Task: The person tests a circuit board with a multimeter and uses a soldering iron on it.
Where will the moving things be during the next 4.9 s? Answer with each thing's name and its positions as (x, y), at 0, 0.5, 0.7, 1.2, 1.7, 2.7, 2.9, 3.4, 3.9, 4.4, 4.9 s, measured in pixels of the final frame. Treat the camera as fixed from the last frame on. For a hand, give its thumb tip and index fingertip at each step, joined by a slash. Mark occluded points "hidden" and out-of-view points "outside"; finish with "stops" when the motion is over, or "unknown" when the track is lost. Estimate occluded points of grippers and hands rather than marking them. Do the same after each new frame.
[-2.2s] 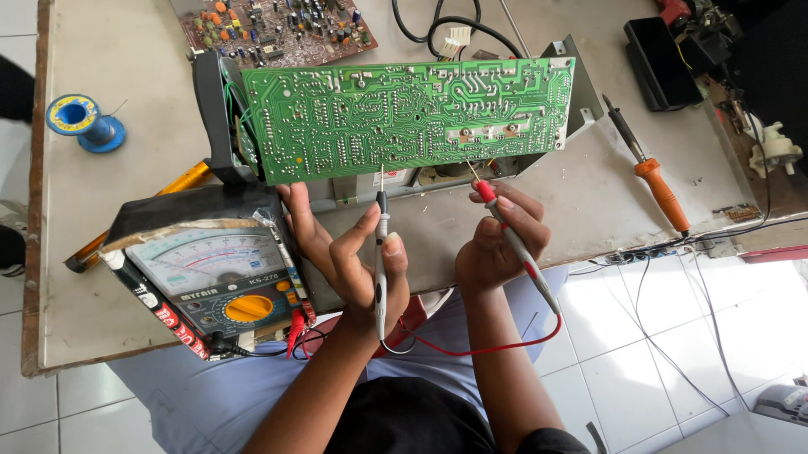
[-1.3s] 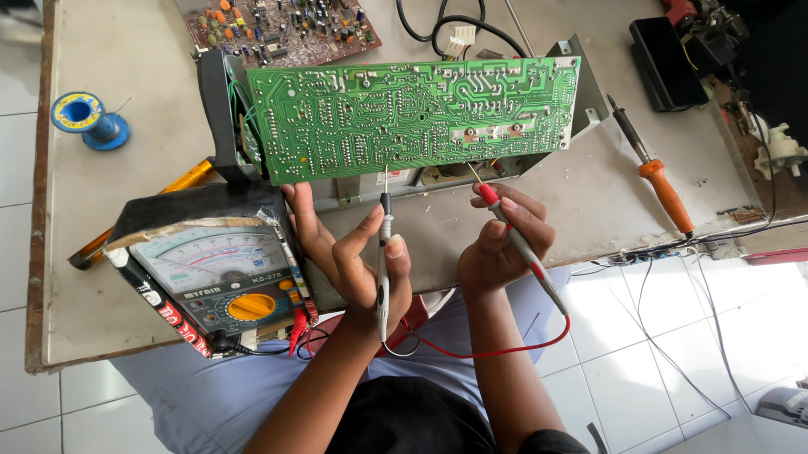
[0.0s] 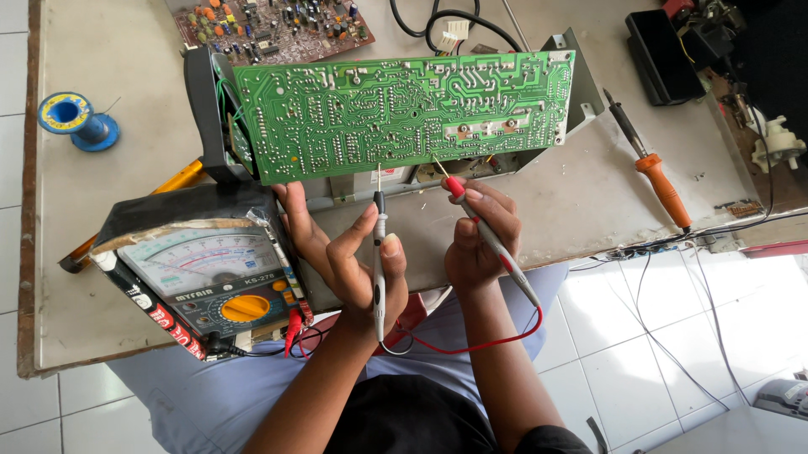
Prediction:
red and grey multimeter probe: (489, 235) (488, 234) (489, 234) (488, 235) (490, 234) (501, 233) (504, 234) (504, 234) (497, 232) (506, 235) (505, 234)
right hand: (469, 226)/(476, 200) (469, 224)/(474, 202) (471, 225)/(476, 203) (469, 223)/(474, 201) (472, 224)/(477, 201) (482, 218)/(487, 196) (485, 218)/(492, 196) (485, 221)/(492, 199) (479, 221)/(483, 196) (487, 220)/(492, 200) (487, 218)/(492, 196)

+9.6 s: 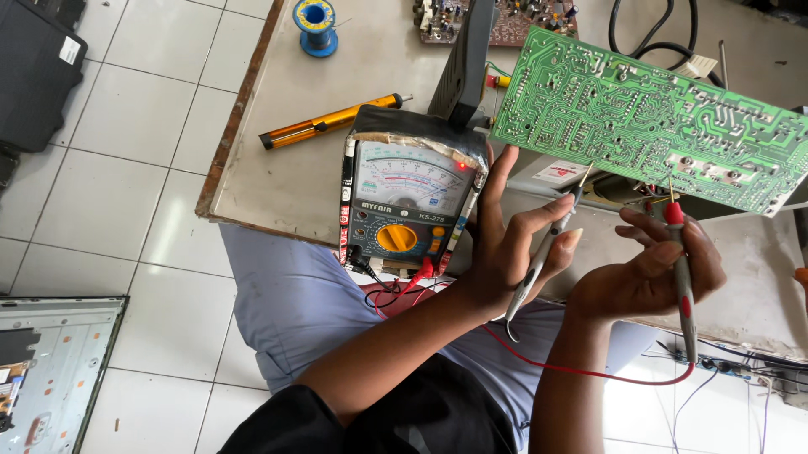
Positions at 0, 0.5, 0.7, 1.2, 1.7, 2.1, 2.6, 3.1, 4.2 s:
red and grey multimeter probe: (682, 274) (681, 274) (698, 283) (742, 272) (748, 259) (743, 260) (741, 260) (755, 259) (771, 244)
right hand: (680, 252)/(689, 236) (680, 252)/(689, 236) (698, 261)/(709, 245) (736, 251)/(719, 223) (732, 226)/(708, 210) (727, 226)/(706, 210) (728, 226)/(704, 211) (732, 216)/(709, 204) (745, 205)/(722, 202)

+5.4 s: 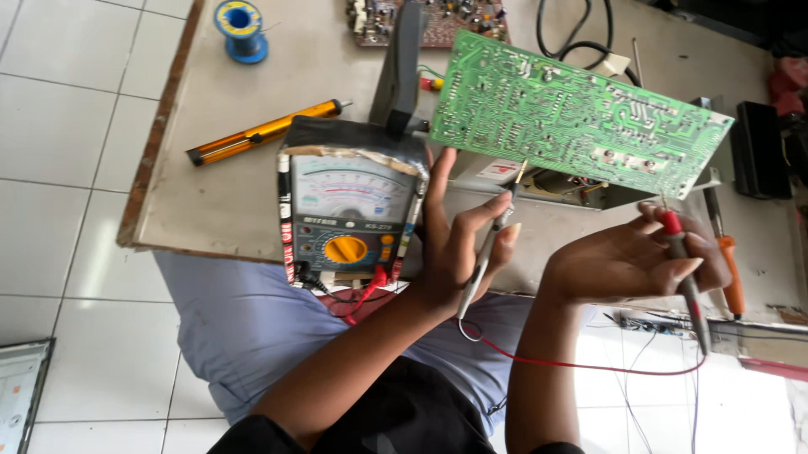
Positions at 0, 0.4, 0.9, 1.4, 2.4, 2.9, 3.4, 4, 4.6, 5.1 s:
red and grey multimeter probe: (686, 276) (654, 280) (622, 264) (606, 257) (620, 260) stops
right hand: (697, 261)/(691, 253) (655, 260)/(657, 253) (616, 244)/(621, 233) (596, 242)/(603, 225) (612, 241)/(617, 228) (616, 243)/(623, 230) (618, 245)/(623, 231) (618, 242)/(626, 233) (621, 239)/(628, 228) (615, 237)/(629, 230)

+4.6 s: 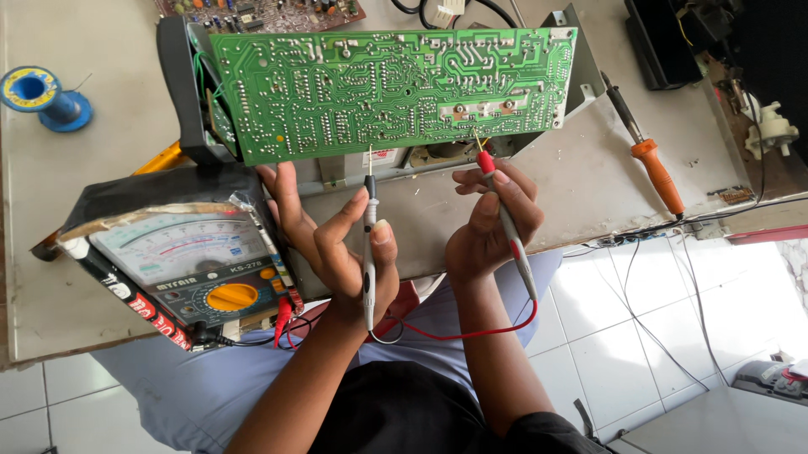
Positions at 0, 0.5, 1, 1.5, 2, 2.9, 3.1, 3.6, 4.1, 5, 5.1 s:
red and grey multimeter probe: (506, 221) (509, 221) (499, 225) (494, 227) (503, 222) (502, 220) (502, 222) (499, 224) (500, 224) (453, 303) (442, 295)
black and grey multimeter probe: (369, 247) (366, 251) (366, 253) (363, 254) (365, 251) (360, 254) (366, 253) (366, 251) (365, 252) (353, 419) (325, 419)
left hand: (374, 227)/(367, 200) (373, 230)/(366, 199) (382, 222)/(359, 195) (377, 224)/(356, 197) (376, 225)/(365, 195) (375, 226)/(359, 194) (380, 226)/(364, 196) (382, 220)/(358, 194) (381, 220)/(356, 195) (394, 387)/(395, 397) (353, 392)/(357, 394)
right hand: (495, 198)/(499, 184) (495, 195)/(501, 186) (489, 200)/(495, 191) (482, 203)/(490, 188) (492, 197)/(500, 186) (492, 201)/(502, 180) (494, 199)/(498, 191) (490, 202)/(496, 191) (493, 200)/(497, 190) (448, 283)/(445, 274) (434, 275)/(428, 264)

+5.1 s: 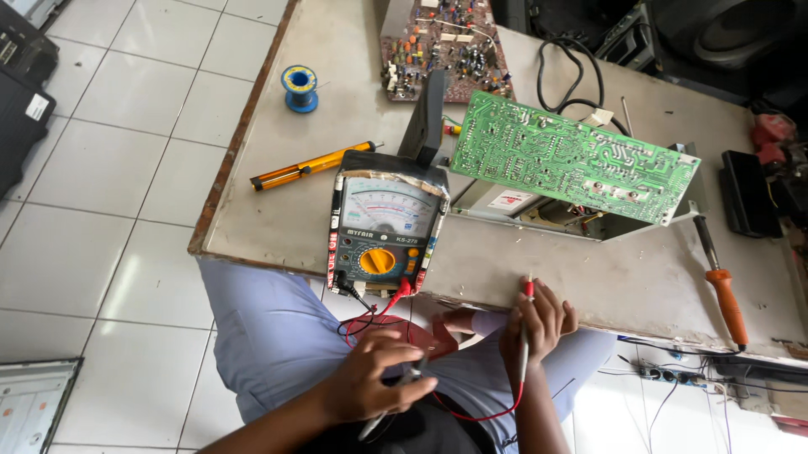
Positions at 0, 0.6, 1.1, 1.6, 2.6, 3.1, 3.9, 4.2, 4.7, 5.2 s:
black and grey multimeter probe: (393, 396) (287, 396) (287, 392) (288, 387) (280, 379) (279, 375) (287, 394) stops
left hand: (418, 386)/(432, 382) (301, 386)/(308, 377) (302, 385)/(308, 374) (302, 384)/(309, 374) (294, 385)/(303, 373) (290, 385)/(303, 374) (302, 387)/(309, 377) stops

